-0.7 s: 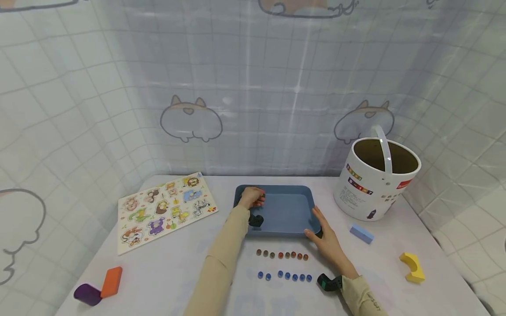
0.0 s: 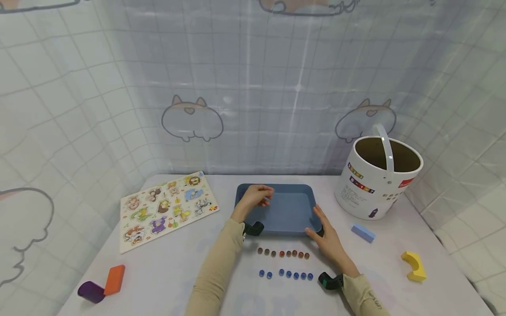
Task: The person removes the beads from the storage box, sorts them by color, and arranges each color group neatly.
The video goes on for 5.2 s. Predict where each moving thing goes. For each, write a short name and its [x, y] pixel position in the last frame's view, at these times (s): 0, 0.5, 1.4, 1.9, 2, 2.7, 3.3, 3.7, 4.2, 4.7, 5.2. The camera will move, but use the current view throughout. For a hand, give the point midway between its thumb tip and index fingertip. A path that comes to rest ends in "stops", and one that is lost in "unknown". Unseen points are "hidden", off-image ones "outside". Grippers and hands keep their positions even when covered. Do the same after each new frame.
left hand: [266, 193] [258, 218] [249, 252] [251, 241] [251, 233] [252, 185] [249, 191] [248, 193] [247, 199] [247, 201] [251, 196]

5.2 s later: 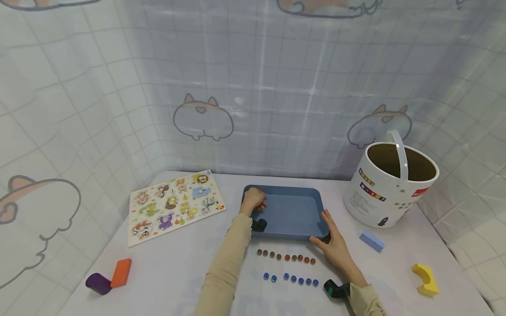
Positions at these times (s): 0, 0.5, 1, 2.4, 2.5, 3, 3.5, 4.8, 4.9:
left hand: [258, 197] [259, 196] [261, 193] [257, 276] [257, 275] [251, 225] [249, 201] [254, 196] [257, 195]

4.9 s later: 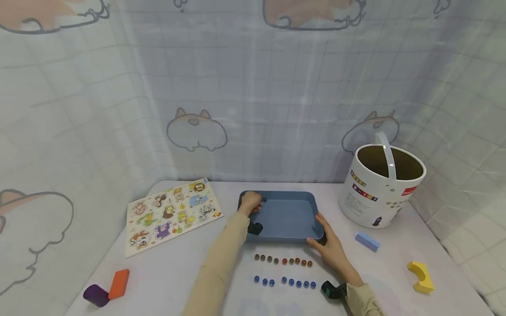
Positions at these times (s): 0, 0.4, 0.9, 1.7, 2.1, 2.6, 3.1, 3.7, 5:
left hand: [254, 200] [273, 201] [279, 200] [307, 212] [306, 214] [283, 207] [246, 247] [244, 258] [259, 198]

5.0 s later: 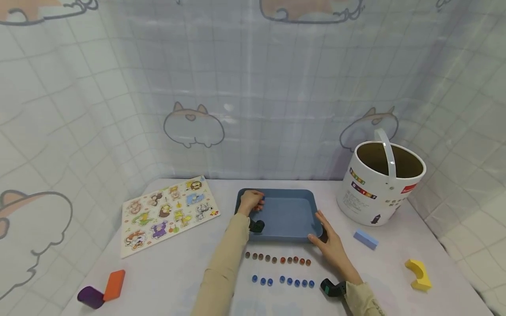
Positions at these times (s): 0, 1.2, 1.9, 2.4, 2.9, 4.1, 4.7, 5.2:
left hand: [257, 197] [259, 200] [241, 267] [241, 277] [242, 251] [252, 202] [253, 198] [237, 210]

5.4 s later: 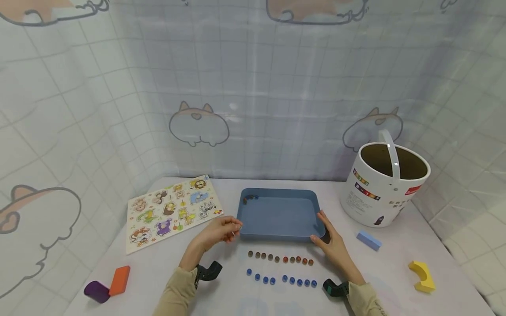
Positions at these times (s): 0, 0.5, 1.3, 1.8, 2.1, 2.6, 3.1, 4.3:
reddish-brown glass bead: [241, 225] [244, 250] stops
left hand: [235, 229] [237, 252] [245, 218] [254, 191] [252, 194] [251, 196] [253, 205] [243, 252]

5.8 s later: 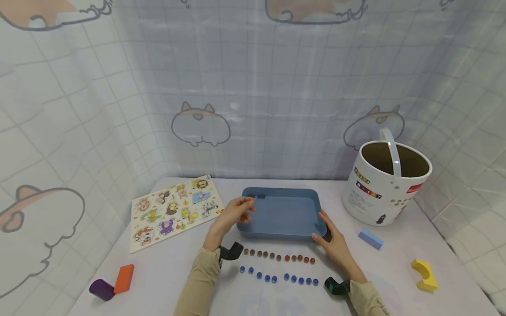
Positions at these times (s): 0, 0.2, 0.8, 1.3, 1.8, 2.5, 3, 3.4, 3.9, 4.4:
reddish-brown glass bead: hidden hidden hidden hidden hidden [247, 226] [236, 244] [240, 247] stops
left hand: [248, 204] [255, 192] [258, 194] [258, 202] [260, 206] [242, 228] [229, 246] [233, 250] [228, 230] [251, 188]

